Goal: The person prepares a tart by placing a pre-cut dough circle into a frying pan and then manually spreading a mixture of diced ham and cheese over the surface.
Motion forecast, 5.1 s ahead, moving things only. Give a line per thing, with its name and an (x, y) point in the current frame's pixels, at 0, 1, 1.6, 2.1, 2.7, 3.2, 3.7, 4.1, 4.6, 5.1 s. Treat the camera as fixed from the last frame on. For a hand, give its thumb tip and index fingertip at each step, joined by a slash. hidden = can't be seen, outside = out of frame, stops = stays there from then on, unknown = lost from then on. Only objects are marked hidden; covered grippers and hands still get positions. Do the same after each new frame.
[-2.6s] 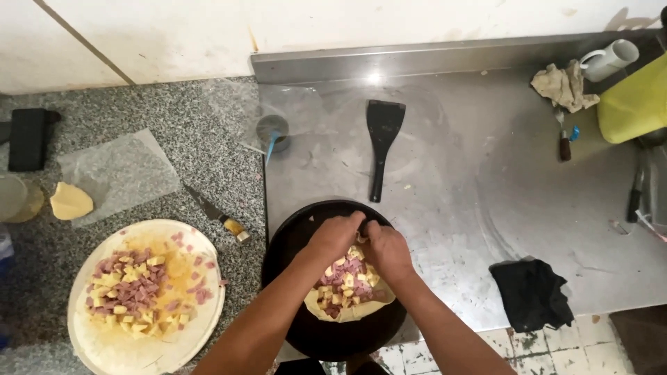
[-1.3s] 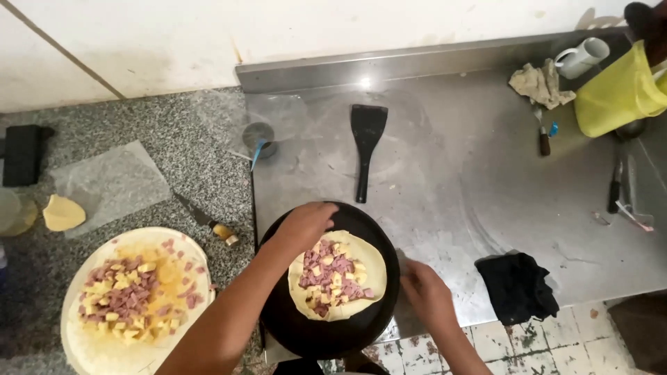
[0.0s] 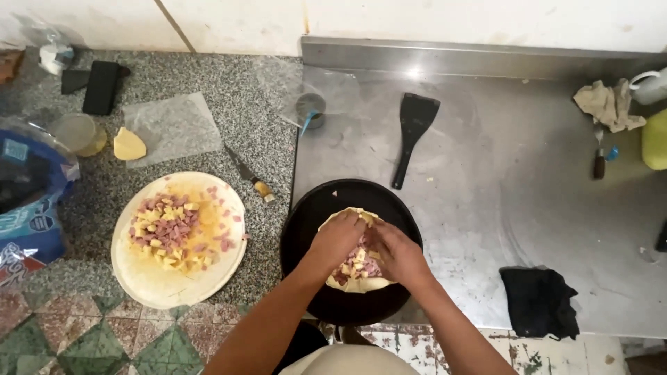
handful of diced ham and cheese: hidden hidden hidden hidden hidden (156, 231) (157, 245) (177, 227) (189, 231) (172, 226)
left hand: (358, 233)/(360, 228) (350, 266)/(344, 251) (358, 250)/(356, 243) (357, 257)/(356, 245) (212, 282)/(187, 253) (184, 241)/(165, 222) (183, 261)/(160, 236) (193, 248)/(189, 218) (200, 242)/(203, 239) (189, 215)/(190, 215)
right hand: (375, 247)/(372, 227) (373, 255)/(372, 243) (366, 264)/(361, 253) (373, 270)/(367, 255) (374, 310)/(368, 304) (230, 279)/(237, 251) (187, 244)/(196, 224) (198, 239)/(202, 214) (300, 322)/(307, 303) (370, 328)/(374, 310)

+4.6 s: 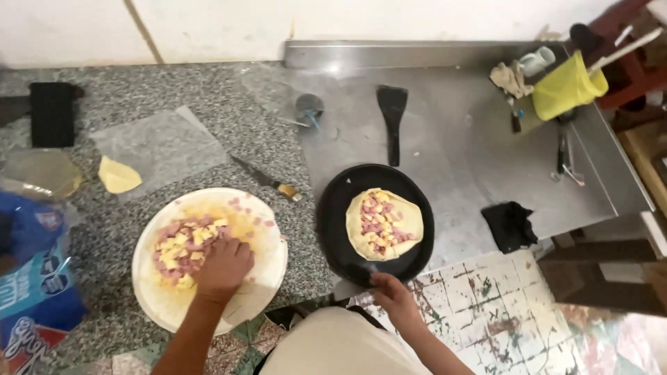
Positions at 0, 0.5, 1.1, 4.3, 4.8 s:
handful of diced ham and cheese: (226, 250) (225, 244) (393, 219) hidden hidden
left hand: (242, 258)/(241, 254) (238, 230)/(239, 230) (413, 232)/(406, 225) unknown
right hand: (372, 293)/(370, 277) (427, 279)/(423, 265) (458, 260)/(455, 242) unknown

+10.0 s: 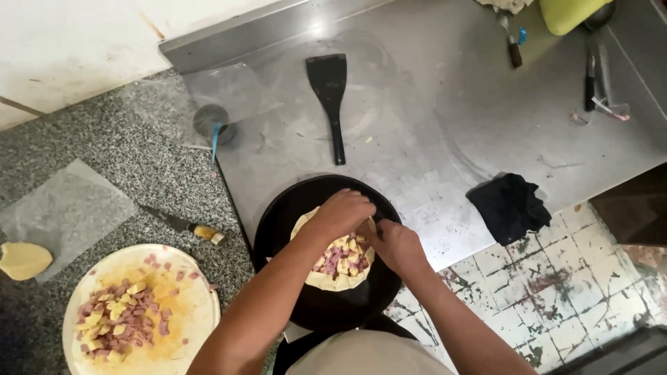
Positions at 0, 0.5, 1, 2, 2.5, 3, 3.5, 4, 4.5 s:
left hand: (370, 216)/(364, 218) (368, 222)/(368, 224) (369, 230)/(371, 230) (342, 250)/(349, 234) (318, 224)/(316, 221) (313, 218)/(314, 217) (317, 227)/(317, 219) (336, 259)/(333, 253) (344, 266)/(346, 261)
right hand: (369, 234)/(377, 234) (368, 233)/(373, 231) (369, 235)/(381, 232) (369, 232)/(368, 220) (340, 255)/(330, 234) (333, 255)/(321, 232) (358, 252)/(344, 244) (354, 274)/(345, 269) (366, 254)/(355, 248)

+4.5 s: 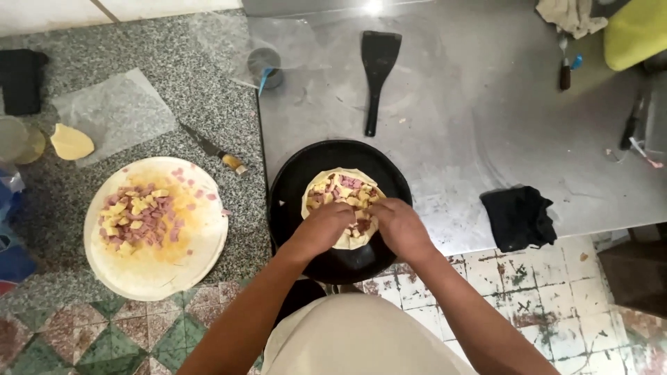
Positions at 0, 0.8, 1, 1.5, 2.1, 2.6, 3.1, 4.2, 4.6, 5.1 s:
handful of diced ham and cheese: hidden hidden hidden hidden hidden (140, 228) (161, 221) hidden hidden hidden
left hand: (351, 225)/(354, 222) (359, 200)/(364, 196) (335, 184)/(337, 174) (322, 176)/(324, 164) (282, 198)/(285, 186) (172, 223)/(127, 222) (167, 231)/(159, 218) (344, 202)/(348, 192) (351, 223)/(356, 213) (366, 210)/(362, 209)
right hand: (374, 219)/(366, 211) (384, 221)/(379, 205) (382, 217)/(380, 203) (369, 189)/(364, 176) (352, 221)/(344, 200) (359, 263)/(348, 252) (366, 263)/(357, 252) (355, 226)/(348, 209) (376, 226)/(369, 216) (382, 207)/(380, 193)

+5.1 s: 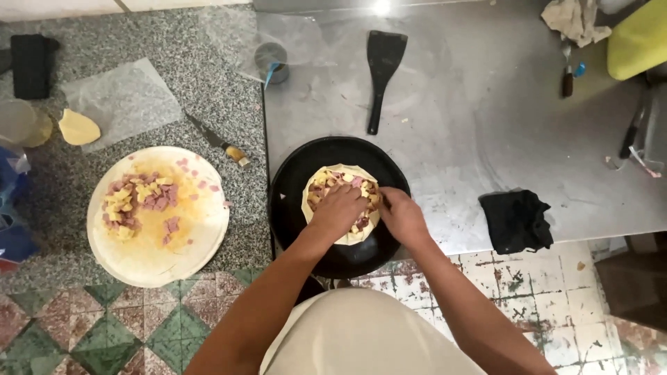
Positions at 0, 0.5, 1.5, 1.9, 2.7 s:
left hand: (363, 206)/(359, 205) (364, 221)/(360, 220) (342, 215)/(338, 216) (333, 171)/(329, 172) (347, 198)/(352, 188)
right hand: (379, 204)/(377, 190) (373, 221)/(372, 214) (376, 217)/(374, 209) (368, 183)/(371, 177) (432, 262)/(435, 256)

